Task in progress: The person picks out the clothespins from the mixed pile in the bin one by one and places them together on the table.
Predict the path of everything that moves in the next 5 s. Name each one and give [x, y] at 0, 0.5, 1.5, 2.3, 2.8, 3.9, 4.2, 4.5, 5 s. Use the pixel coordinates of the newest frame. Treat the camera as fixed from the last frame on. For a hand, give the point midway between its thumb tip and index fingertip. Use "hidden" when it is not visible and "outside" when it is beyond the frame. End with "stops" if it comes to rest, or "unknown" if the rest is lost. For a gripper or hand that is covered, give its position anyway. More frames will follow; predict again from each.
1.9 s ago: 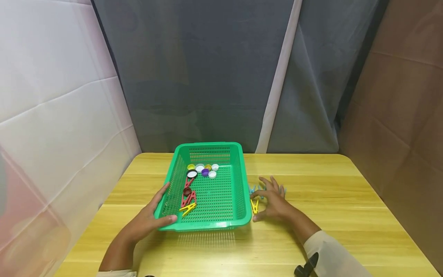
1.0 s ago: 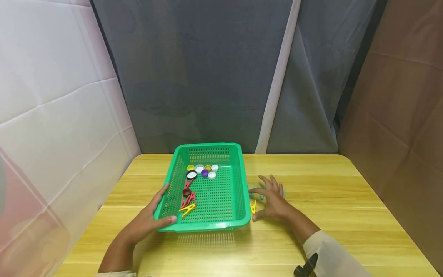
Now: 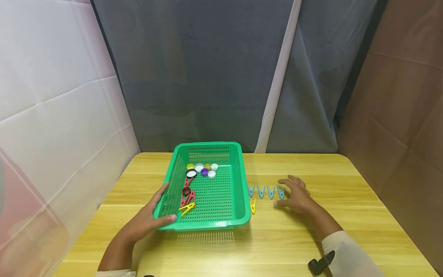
blue clothespin: [281, 193] [281, 193] [281, 192] [270, 195] [265, 202] [263, 208] stops
right hand: [266, 192] [270, 193] [270, 192] [259, 194] [255, 201] [253, 207] [253, 207] [253, 204] [253, 194]

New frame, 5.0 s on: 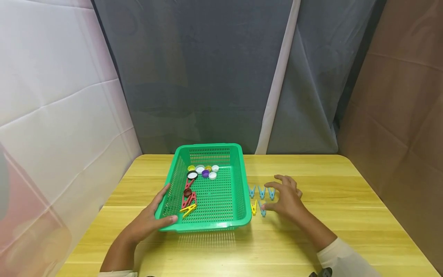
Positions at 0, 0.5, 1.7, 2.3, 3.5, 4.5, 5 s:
yellow clothespin: [189, 209] [189, 209] [189, 209] [188, 210] [188, 211] [196, 205] [201, 210]
right hand: [253, 195] [235, 183] [179, 204] [182, 207] [180, 211] [190, 203] [191, 209]

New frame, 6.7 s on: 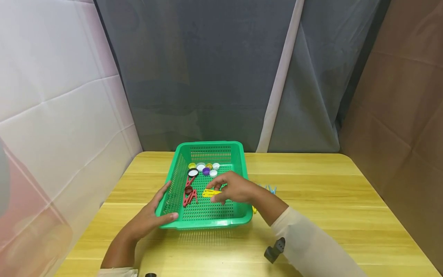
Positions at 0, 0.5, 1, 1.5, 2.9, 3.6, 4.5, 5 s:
yellow clothespin: [213, 193] [216, 191] [216, 193] [227, 190] [274, 195] [276, 202] [275, 206] [275, 207]
right hand: [199, 195] [201, 192] [204, 196] [214, 195] [260, 197] [264, 204] [262, 208] [264, 209]

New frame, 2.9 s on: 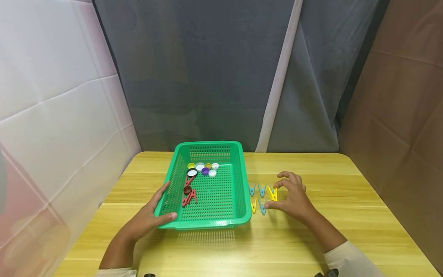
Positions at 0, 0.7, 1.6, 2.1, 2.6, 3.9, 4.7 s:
yellow clothespin: [273, 195] [275, 202] [275, 206] [274, 206] [274, 207] [274, 206] hidden
right hand: [259, 197] [263, 203] [261, 208] [263, 209] [264, 210] [258, 175] [209, 166]

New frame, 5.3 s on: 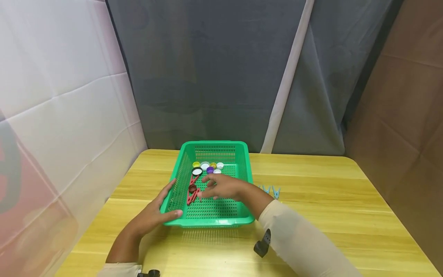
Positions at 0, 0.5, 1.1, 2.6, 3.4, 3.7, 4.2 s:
right hand: [191, 188] [191, 195] [188, 202] [198, 192] [195, 195] [191, 195] [196, 192]

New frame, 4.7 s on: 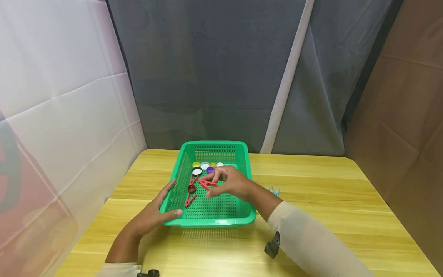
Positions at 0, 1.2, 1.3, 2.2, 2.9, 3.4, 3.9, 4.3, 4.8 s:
red clothespin: [207, 184] [225, 184] [227, 185] [260, 186] [270, 193] [268, 201] [265, 208] [264, 216] [262, 221]
right hand: [202, 191] [209, 187] [211, 187] [243, 187] [255, 190] [254, 198] [251, 210] [250, 218] [248, 223]

